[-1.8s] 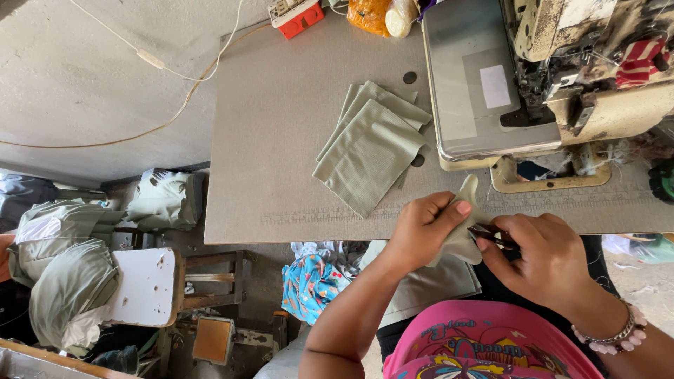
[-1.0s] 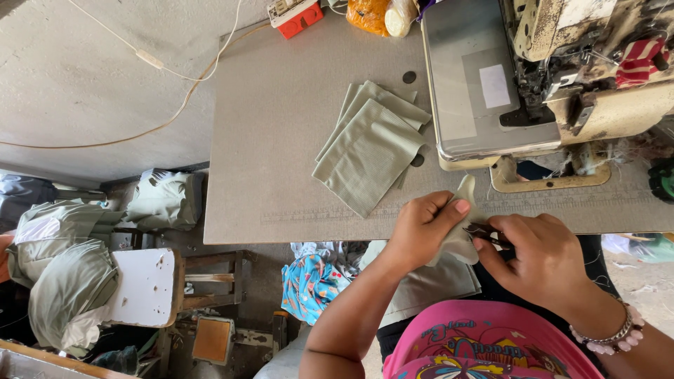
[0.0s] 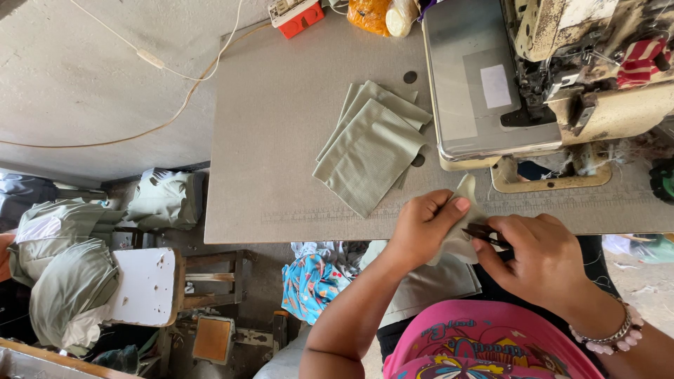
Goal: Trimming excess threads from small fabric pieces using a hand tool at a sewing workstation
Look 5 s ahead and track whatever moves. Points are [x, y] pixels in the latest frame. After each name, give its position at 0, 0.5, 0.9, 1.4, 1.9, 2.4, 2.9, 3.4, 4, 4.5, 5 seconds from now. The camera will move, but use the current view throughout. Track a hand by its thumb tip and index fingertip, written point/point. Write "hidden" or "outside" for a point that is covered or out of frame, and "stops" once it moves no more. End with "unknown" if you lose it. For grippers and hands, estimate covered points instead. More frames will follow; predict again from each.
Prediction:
black thread snips: [488, 235] [489, 239] [486, 235] [523, 272] [491, 238] [517, 247] [510, 236] [508, 253] [528, 240] [561, 212] [522, 271]
small pale green fabric piece: [461, 225] [461, 225] [461, 225] [471, 226] [461, 222] [471, 227] [469, 218] [472, 228] [485, 228] [508, 221] [477, 246]
left hand: [465, 201]/[439, 222] [464, 200]/[438, 222] [464, 200]/[438, 223] [468, 197]/[447, 219] [469, 201]/[444, 222] [471, 200]/[451, 222] [471, 200]/[455, 221] [481, 207]/[466, 229] [493, 213]/[477, 230] [484, 219]/[489, 228] [479, 246]/[473, 252]
right hand: [479, 238]/[487, 230] [477, 242]/[490, 232] [478, 238]/[489, 230] [503, 270]/[521, 256] [479, 241]/[492, 231] [493, 254]/[511, 233] [486, 241]/[476, 238] [478, 251]/[480, 262] [509, 236]/[513, 245] [534, 208]/[533, 218] [506, 266]/[516, 278]

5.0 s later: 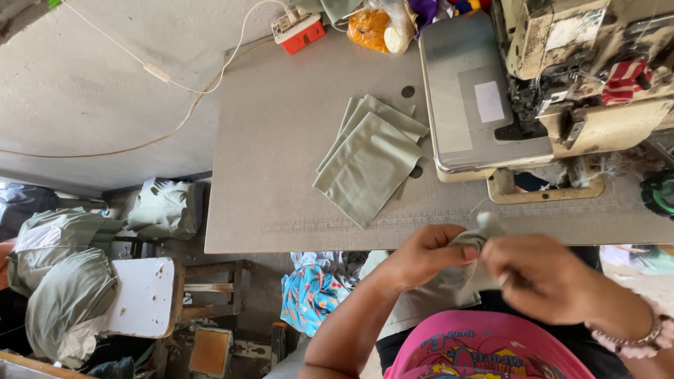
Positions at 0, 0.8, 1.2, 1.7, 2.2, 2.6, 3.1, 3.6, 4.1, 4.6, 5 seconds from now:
black thread snips: [518, 280] [508, 228] [518, 232] [503, 243] [501, 244] [502, 246] [494, 248] [495, 246] [598, 250] [507, 251] [506, 250]
small pale green fabric piece: [474, 256] [469, 264] [487, 252] [465, 238] [465, 239] [466, 231] [468, 230] [472, 229] [478, 234] [473, 239] [473, 239]
left hand: [476, 255]/[470, 262] [457, 254]/[454, 252] [480, 257]/[459, 262] [465, 227]/[443, 247] [465, 225]/[444, 249] [461, 217]/[442, 242] [463, 223]/[439, 247] [464, 224]/[442, 249] [465, 220]/[446, 242] [472, 226]/[443, 249] [468, 226]/[441, 249]
right hand: [502, 275]/[513, 287] [478, 247]/[472, 233] [488, 248]/[493, 247] [489, 249]/[505, 243] [488, 250]/[501, 241] [490, 253]/[500, 242] [482, 251]/[496, 248] [483, 251]/[500, 248] [617, 245]/[608, 237] [495, 257]/[504, 239] [493, 253]/[502, 241]

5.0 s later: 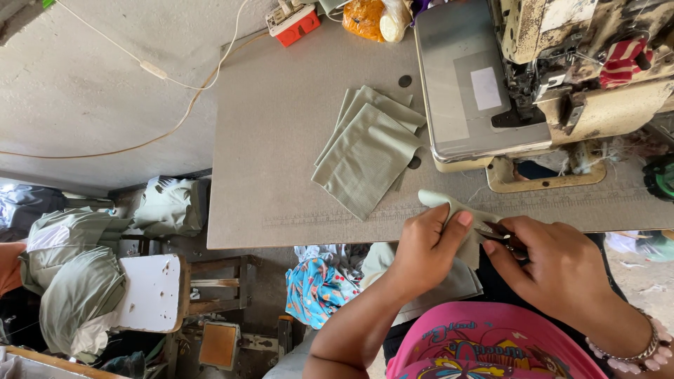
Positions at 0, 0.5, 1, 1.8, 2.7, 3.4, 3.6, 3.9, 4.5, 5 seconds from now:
black thread snips: [504, 239] [499, 239] [511, 233] [550, 254] [533, 250] [476, 345] [530, 250] [521, 240] [552, 237] [524, 237]
small pale green fabric piece: [470, 228] [468, 230] [481, 232] [477, 222] [474, 219] [484, 222] [475, 222] [470, 221] [478, 228] [478, 235]
left hand: [465, 215]/[438, 239] [464, 214]/[445, 239] [481, 214]/[459, 240] [473, 205]/[451, 230] [469, 203]/[445, 228] [469, 202]/[448, 227] [469, 204]/[444, 230] [477, 213]/[452, 236] [471, 206]/[451, 232] [469, 210]/[446, 234]
right hand: [492, 242]/[501, 230] [487, 245]/[496, 232] [497, 242]/[503, 239] [508, 235]/[507, 219] [501, 233]/[495, 221] [467, 357]/[454, 324] [495, 241]/[493, 232] [494, 234]/[489, 231] [511, 229]/[509, 221] [508, 248]/[515, 220]

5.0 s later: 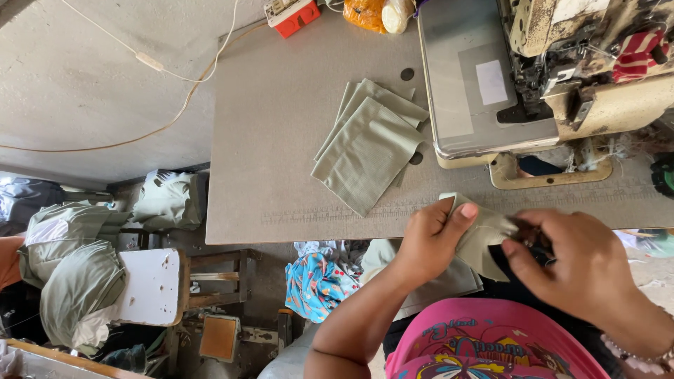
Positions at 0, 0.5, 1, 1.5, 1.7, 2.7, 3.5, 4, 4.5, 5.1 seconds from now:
black thread snips: [529, 235] [508, 240] [541, 292] [517, 249] [514, 260] [519, 249] [555, 214] [567, 231] [586, 211] [509, 259]
small pale green fabric piece: [481, 234] [477, 226] [489, 234] [486, 228] [482, 228] [477, 237] [480, 218] [488, 243] [480, 253] [473, 230]
left hand: [473, 207]/[448, 232] [475, 208]/[445, 234] [476, 197]/[457, 224] [480, 206]/[459, 230] [485, 213]/[465, 234] [480, 201]/[450, 227] [497, 246]/[477, 244] [492, 246]/[486, 242] [474, 240]/[470, 234] [490, 258]/[482, 237]
right hand: [511, 246]/[519, 218] [497, 245]/[504, 234] [513, 291]/[535, 280] [497, 249]/[493, 247] [493, 256]/[491, 263] [504, 248]/[500, 248] [524, 225]/[518, 228] [528, 252]/[523, 255] [538, 209]/[542, 208] [482, 260]/[500, 258]

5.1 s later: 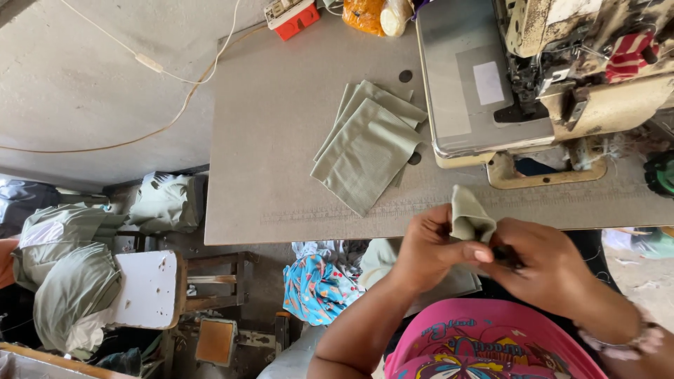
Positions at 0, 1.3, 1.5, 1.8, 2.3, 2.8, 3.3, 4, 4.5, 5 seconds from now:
black thread snips: [507, 256] [468, 278] [476, 277] [496, 264] [524, 188] [474, 221] [473, 220] [507, 203] [496, 210] [506, 219]
small pale green fabric piece: [472, 221] [400, 279] stops
small pale green fabric piece: [366, 156] [366, 156] [373, 151] [377, 148] [454, 222] [444, 205] [445, 204] [463, 210] [441, 222] [446, 225]
left hand: [488, 254]/[480, 233] [353, 196]/[360, 196] [350, 135]/[334, 126] [358, 138]/[345, 131] [427, 207]/[400, 218] [447, 193]/[415, 214] [448, 191]/[414, 212] [464, 221]/[453, 221] [451, 201]/[442, 218] [456, 204]/[441, 221]
right hand: [480, 257]/[498, 255] [458, 285]/[449, 264] [463, 284]/[450, 265] [479, 270]/[468, 250] [483, 193]/[496, 170] [465, 231]/[474, 211] [466, 228]/[475, 212] [474, 219]/[479, 186] [485, 216]/[496, 202] [489, 225]/[501, 212]

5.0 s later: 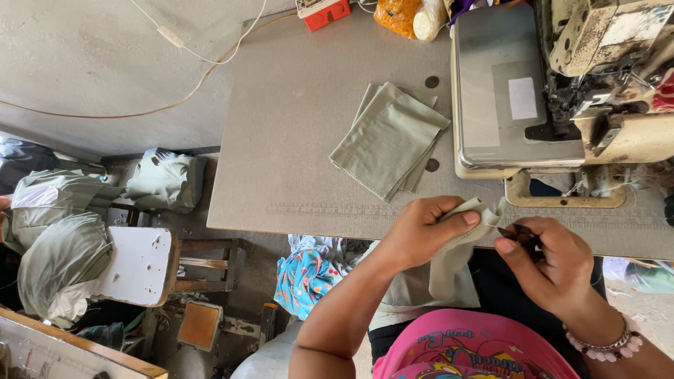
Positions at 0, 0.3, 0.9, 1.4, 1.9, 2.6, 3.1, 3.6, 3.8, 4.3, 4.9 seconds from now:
black thread snips: [521, 238] [555, 292] [509, 233] [505, 236] [505, 233] [503, 234] [505, 240] [506, 238] [510, 247] [526, 259] [504, 231]
left hand: [476, 217]/[458, 233] [472, 204]/[449, 221] [475, 212]/[446, 228] [474, 209]/[449, 226] [475, 210]/[451, 228] [475, 208]/[449, 225] [479, 210]/[459, 229] [481, 210]/[457, 229] [479, 208]/[457, 226] [477, 204]/[454, 224] [473, 204]/[450, 225]
right hand: [503, 243]/[516, 231] [527, 286]/[551, 276] [496, 235]/[510, 228] [492, 238]/[506, 235] [493, 235]/[506, 232] [494, 233]/[505, 230] [489, 241]/[505, 240] [492, 237]/[507, 238] [492, 245]/[508, 237] [500, 255]/[518, 246] [493, 233]/[506, 227]

